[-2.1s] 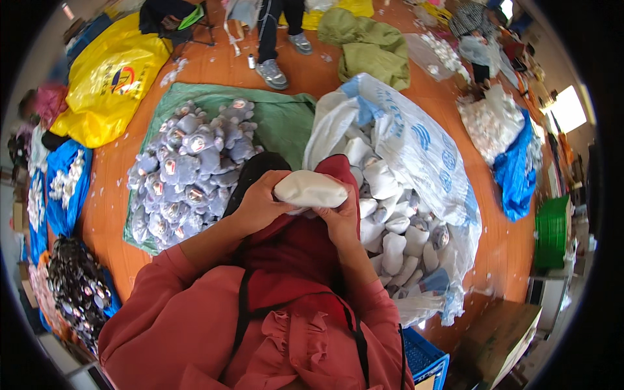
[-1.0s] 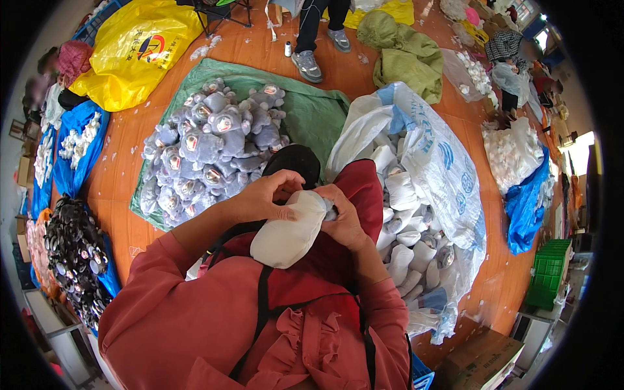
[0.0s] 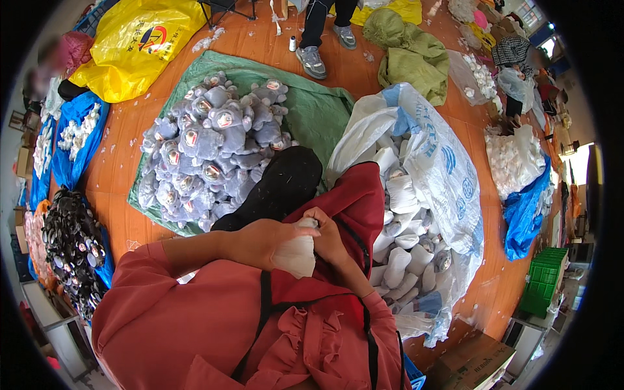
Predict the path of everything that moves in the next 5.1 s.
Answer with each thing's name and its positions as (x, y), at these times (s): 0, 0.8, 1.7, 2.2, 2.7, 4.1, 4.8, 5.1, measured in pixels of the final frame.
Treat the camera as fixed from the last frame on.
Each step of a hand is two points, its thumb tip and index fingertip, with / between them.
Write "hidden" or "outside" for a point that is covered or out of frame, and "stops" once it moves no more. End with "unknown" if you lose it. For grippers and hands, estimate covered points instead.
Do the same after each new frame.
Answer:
grey plush doll with white lining: (296, 250) (304, 222) (289, 209) (320, 190) (309, 185) (301, 173) (296, 184) (296, 180)
left hand: (289, 274)/(315, 233) (304, 237)/(320, 194) (301, 193)/(306, 181) (320, 222)/(332, 193) (305, 206)/(301, 163) (283, 161)/(286, 145) (289, 202)/(288, 166) (291, 188)/(289, 166)
right hand: (299, 230)/(302, 219) (304, 210)/(304, 189) (297, 206)/(301, 191) (316, 179)/(318, 178) (315, 187)/(326, 171) (313, 175)/(320, 147) (308, 184)/(313, 161) (310, 182)/(312, 161)

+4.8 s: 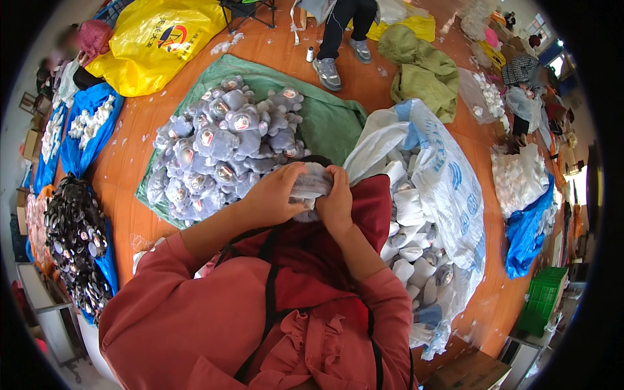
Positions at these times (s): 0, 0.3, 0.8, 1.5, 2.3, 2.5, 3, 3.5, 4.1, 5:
grey plush doll with white lining: (310, 188) (310, 185) (308, 176) (312, 204) (300, 214) (296, 214) (307, 219) (305, 216) (311, 211) (301, 202)
left hand: (303, 205)/(305, 170) (305, 193)/(305, 170) (302, 163)/(299, 145) (300, 200)/(308, 194) (292, 202)/(297, 190) (289, 202)/(296, 195) (300, 213)/(307, 215) (295, 220)/(298, 222) (285, 219)/(283, 220) (275, 183)/(275, 174)
right hand: (321, 190)/(327, 168) (323, 188)/(327, 168) (309, 192)/(314, 178) (335, 183)/(334, 180) (316, 227)/(315, 228) (311, 231)/(307, 229) (323, 211)/(324, 202) (322, 209)/(327, 205) (351, 199)/(347, 200) (349, 193)/(336, 199)

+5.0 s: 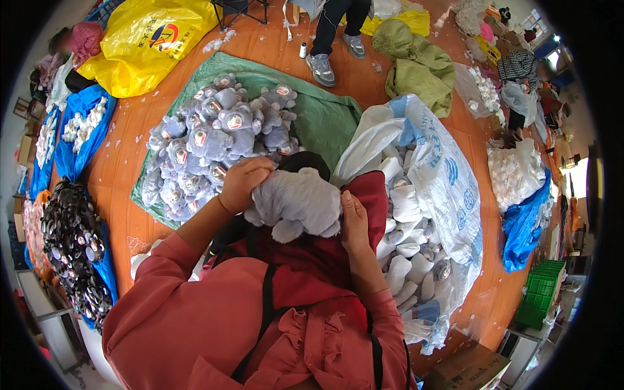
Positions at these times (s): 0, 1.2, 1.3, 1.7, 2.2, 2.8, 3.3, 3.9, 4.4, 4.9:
grey plush doll with white lining: (297, 203) (285, 179) (283, 179) (300, 180) (299, 187) (302, 190) (304, 191) (296, 203) (303, 180) (313, 176)
left hand: (270, 183)/(270, 175) (277, 178)/(271, 139) (278, 181)/(270, 142) (304, 214)/(302, 157) (304, 207)/(308, 168) (299, 205)/(308, 173) (302, 206)/(308, 176) (300, 180)/(292, 161) (282, 152)/(284, 153) (285, 167)/(280, 166)
right hand: (345, 192)/(332, 199) (330, 193)/(331, 167) (330, 204)/(327, 169) (315, 200)/(322, 180) (327, 199)/(332, 188) (333, 200)/(338, 185) (328, 198)/(340, 175) (328, 200)/(331, 178) (359, 190)/(360, 180) (342, 194)/(335, 182)

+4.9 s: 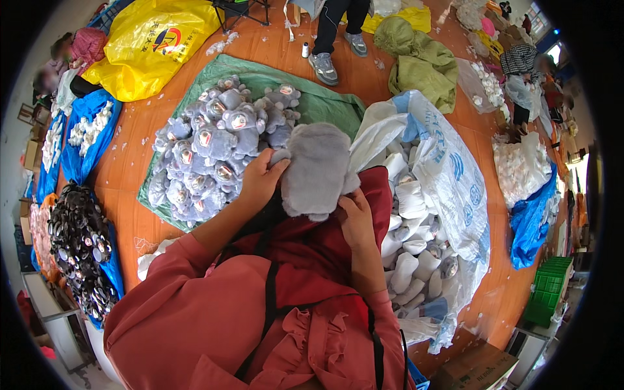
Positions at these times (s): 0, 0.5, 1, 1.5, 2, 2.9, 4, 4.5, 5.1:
grey plush doll with white lining: (315, 172) (311, 183) (308, 186) (319, 186) (318, 180) (313, 188) (319, 195) (218, 116) (232, 113)
left hand: (287, 164)/(282, 163) (283, 167)/(279, 162) (278, 154)/(282, 146) (296, 181)/(282, 135) (299, 190)/(280, 154) (288, 194)/(280, 159) (295, 196)/(289, 162) (208, 126)/(192, 125) (215, 130)/(207, 117)
right hand: (345, 189)/(338, 177) (345, 185)/(335, 196) (333, 204)/(340, 180) (342, 189)/(344, 177) (344, 190)/(340, 180) (360, 187)/(354, 193) (376, 196)/(366, 202) (415, 194)/(410, 203) (390, 216)/(384, 219)

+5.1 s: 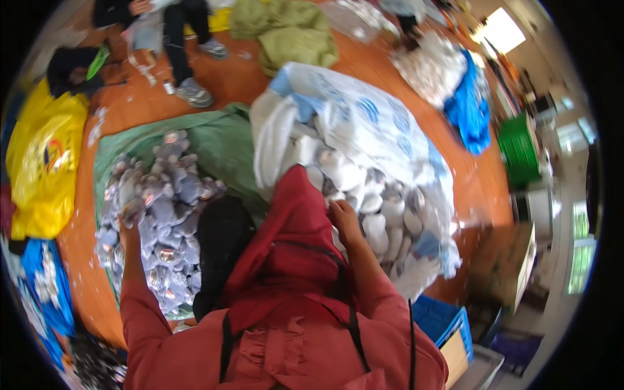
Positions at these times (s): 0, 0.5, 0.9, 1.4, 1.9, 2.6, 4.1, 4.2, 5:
grey plush doll with white lining: (137, 193) hidden hidden hidden hidden hidden (125, 212) stops
grey plush doll with white lining: (375, 232) (375, 232) (375, 232) (375, 232) (375, 232) (379, 234) (263, 238) (262, 239) (265, 290)
left hand: (133, 218)/(120, 211) (188, 285)/(179, 273) (182, 290)/(175, 281) (175, 292)/(169, 284) (169, 290)/(164, 283) (165, 267)/(160, 260) (258, 246)/(254, 210) (266, 250)/(260, 210) (268, 261)/(262, 230)
right hand: (330, 201)/(326, 207) (311, 262)/(311, 263) (305, 271)/(304, 269) (298, 264)/(301, 260) (352, 249)/(356, 252) (363, 239)/(370, 238) (265, 251)/(263, 210) (267, 249)/(264, 209) (282, 259)/(265, 239)

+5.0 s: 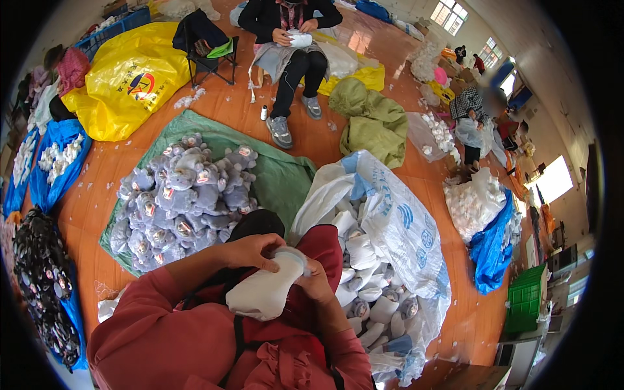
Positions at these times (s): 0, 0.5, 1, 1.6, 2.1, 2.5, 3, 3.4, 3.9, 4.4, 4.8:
grey plush doll with white lining: (266, 286) (262, 291) (257, 296) (273, 285) (286, 238) (285, 241) (274, 240) (273, 241) (285, 232) (274, 235) (286, 230)
left hand: (278, 272)/(285, 250) (264, 291)/(273, 269) (258, 300)/(262, 270) (272, 271)/(283, 254) (302, 275)/(305, 250) (282, 263)/(290, 255) (269, 249)/(273, 228) (267, 254)/(282, 221) (275, 231)/(289, 216) (274, 246)/(264, 217) (277, 241)/(273, 219)
right hand: (288, 278)/(284, 257) (280, 282)/(278, 267) (272, 289)/(275, 282) (273, 260)/(271, 259) (294, 225)/(289, 223) (284, 234)/(288, 217) (275, 250)/(281, 226) (269, 243)/(279, 222) (280, 231)/(283, 215) (284, 231)/(286, 215) (296, 238)/(299, 221)

